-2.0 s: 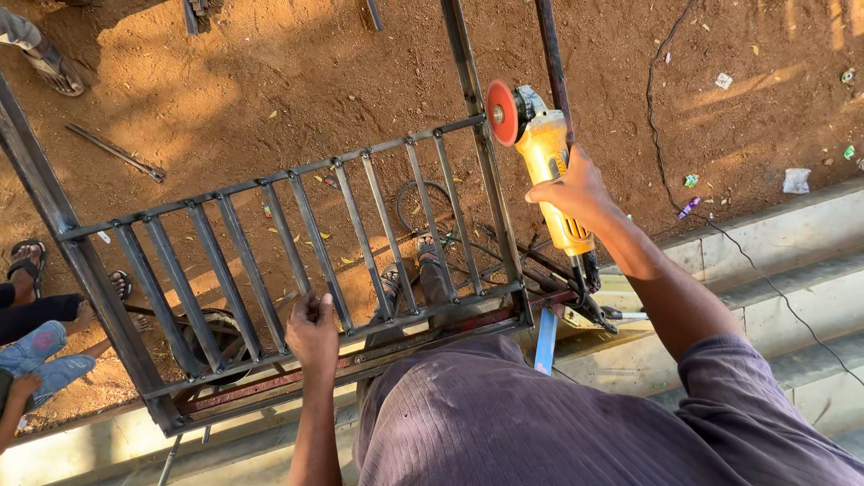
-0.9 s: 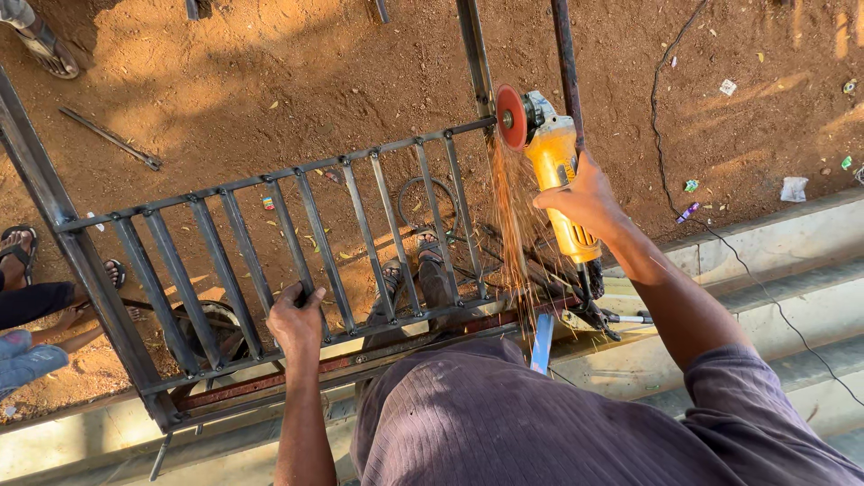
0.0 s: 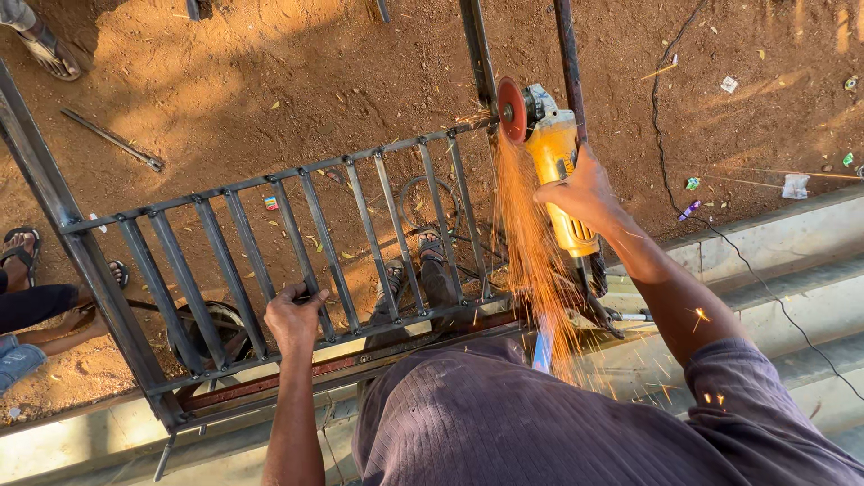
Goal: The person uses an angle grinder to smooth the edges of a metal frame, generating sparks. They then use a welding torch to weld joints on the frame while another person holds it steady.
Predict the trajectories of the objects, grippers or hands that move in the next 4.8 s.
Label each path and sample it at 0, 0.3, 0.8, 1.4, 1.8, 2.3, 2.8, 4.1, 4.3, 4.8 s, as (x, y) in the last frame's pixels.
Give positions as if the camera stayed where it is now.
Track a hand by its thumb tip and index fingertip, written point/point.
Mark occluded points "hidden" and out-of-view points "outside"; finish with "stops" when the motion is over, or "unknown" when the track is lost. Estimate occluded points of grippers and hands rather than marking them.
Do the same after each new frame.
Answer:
yellow angle grinder: (553, 161) (552, 165) (550, 161) (563, 163) (552, 169) (555, 169) (547, 169) (577, 334) (575, 337) (580, 331)
steel grille panel with bars: (313, 254) (312, 254) (311, 255) (304, 250) (308, 251) (306, 254) (305, 251) (319, 235) (318, 235) (295, 236)
left hand: (324, 294)/(306, 288) (325, 293)/(309, 288) (324, 291)/(305, 286) (320, 297)/(299, 293) (318, 291)/(303, 289) (320, 299)/(303, 296) (318, 297)/(302, 293) (319, 270)/(307, 275) (314, 264)/(307, 273) (312, 261)/(304, 267)
right hand: (538, 192)/(561, 153) (541, 196)/(569, 162) (536, 191)/(565, 153) (547, 200)/(578, 163) (537, 194)/(571, 158) (542, 198)/(572, 158) (537, 196)/(566, 164) (564, 360)/(596, 323) (565, 364)/(594, 325) (562, 356)/(592, 316)

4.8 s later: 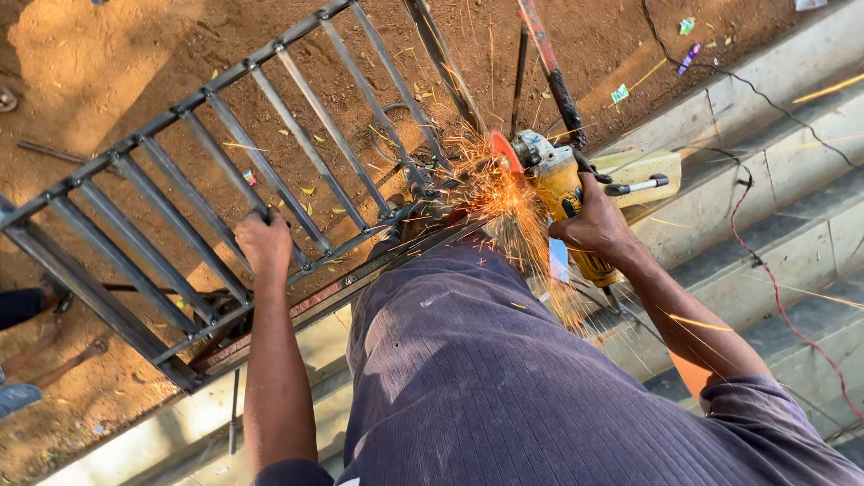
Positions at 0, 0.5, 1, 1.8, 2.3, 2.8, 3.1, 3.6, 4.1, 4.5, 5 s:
yellow angle grinder: (563, 197) (570, 200) (560, 187) (565, 191) (568, 192) (559, 187) (559, 185) (555, 181) (568, 193) (559, 195) (556, 189)

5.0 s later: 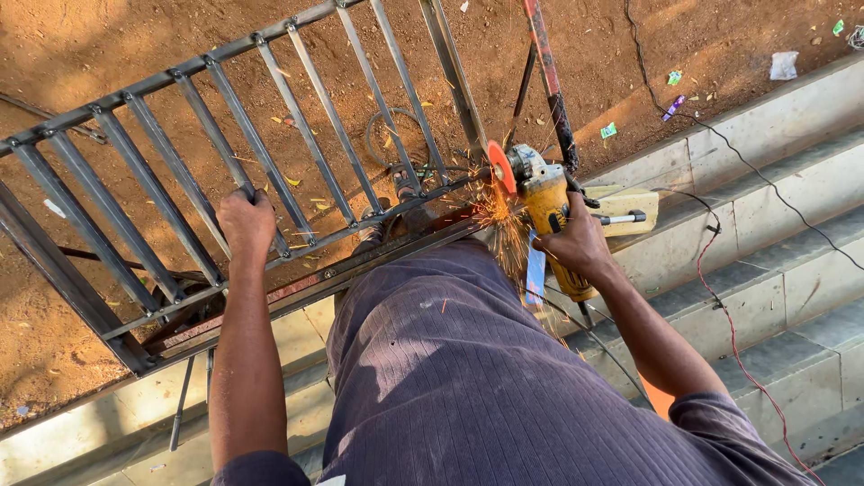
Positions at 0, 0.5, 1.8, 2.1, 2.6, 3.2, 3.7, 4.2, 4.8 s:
yellow angle grinder: (548, 209) (552, 213) (559, 228) (563, 228) (600, 209) (591, 208) (595, 200) (595, 186) (584, 207)
steel grille panel with bars: (240, 169) (242, 170) (240, 160) (243, 166) (246, 167) outside (89, 170) (117, 172) (120, 166)
left hand: (259, 193)/(258, 198) (262, 198)/(261, 200) (249, 174)/(240, 186) (245, 181)/(236, 192) (250, 173)/(254, 189) (51, 76)/(65, 99) (106, 159)/(113, 189) (126, 160)/(139, 178) (132, 169)/(142, 187)
right hand: (538, 242)/(564, 201) (539, 245)/(565, 206) (546, 248)/(552, 233) (548, 246)/(555, 230) (584, 229)/(583, 211) (577, 220)/(578, 206) (581, 215)/(582, 200) (581, 202)/(582, 184) (565, 225)/(568, 208)

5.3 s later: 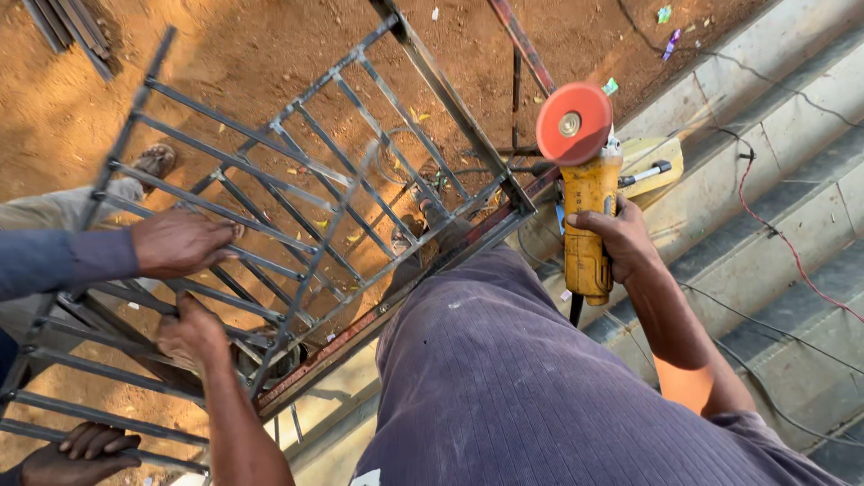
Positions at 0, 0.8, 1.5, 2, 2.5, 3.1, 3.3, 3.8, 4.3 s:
yellow angle grinder: (589, 193) (557, 182) (541, 258) (518, 249) (517, 247) (515, 243) stops
left hand: (182, 293)/(193, 308) (590, 233)/(547, 205) (564, 276)/(550, 259) (545, 263)/(517, 255) (544, 261)/(519, 247) (542, 259)/(523, 248) (537, 255)/(510, 241) stops
right hand: (575, 219)/(578, 200) (543, 217)/(561, 183) (527, 289)/(561, 250) (508, 278)/(540, 245) (508, 275)/(537, 243) (508, 272)/(538, 244) (503, 269)/(531, 238) stops

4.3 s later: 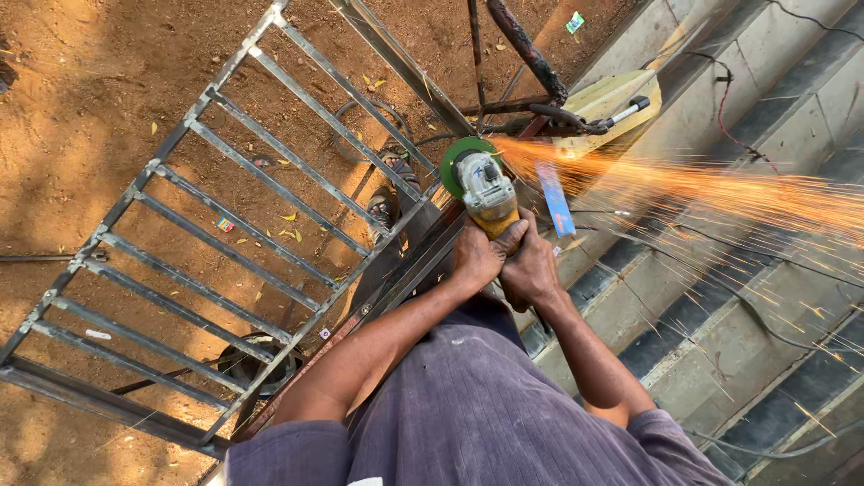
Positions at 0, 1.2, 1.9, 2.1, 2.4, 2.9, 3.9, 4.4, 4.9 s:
yellow angle grinder: (493, 213) (500, 213) (500, 204) (510, 215) (512, 199) (521, 183) (513, 188) (553, 214) (583, 188)
left hand: (525, 226)/(494, 213) (532, 229)/(497, 213) (534, 220)/(505, 214) (543, 222)/(498, 212) (543, 210)/(511, 207) (546, 194)/(516, 211) (541, 197)/(516, 210) (580, 235)/(559, 228) (624, 233)/(555, 207)
right hand: (493, 243)/(516, 204) (496, 242)/(520, 207) (496, 238)/(520, 211) (499, 240)/(525, 210) (512, 228)/(520, 203) (528, 204)/(528, 186) (520, 217)/(531, 183) (551, 260)/(583, 212) (590, 211)/(581, 182)

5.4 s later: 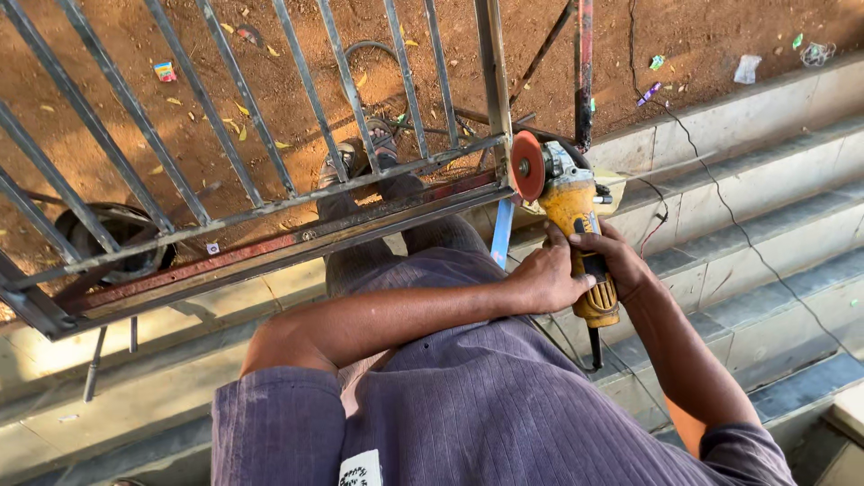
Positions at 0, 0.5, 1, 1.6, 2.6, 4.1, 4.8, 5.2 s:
yellow angle grinder: (571, 217) (572, 208) (574, 203) (574, 200) (573, 206) (576, 192) (579, 189) (582, 196)
left hand: (594, 279)/(546, 223) (597, 269)/(549, 219) (592, 267)/(568, 241) (592, 261)/(571, 245) (592, 265)/(567, 244) (596, 252)/(572, 239) (601, 248)/(573, 227) (603, 256)/(582, 231)
right hand: (576, 238)/(563, 222) (576, 231)/(561, 215) (577, 225)/(565, 209) (575, 220)/(565, 207) (575, 226)/(563, 210) (580, 209)/(567, 195) (581, 208)/(569, 199) (584, 214)/(575, 200)

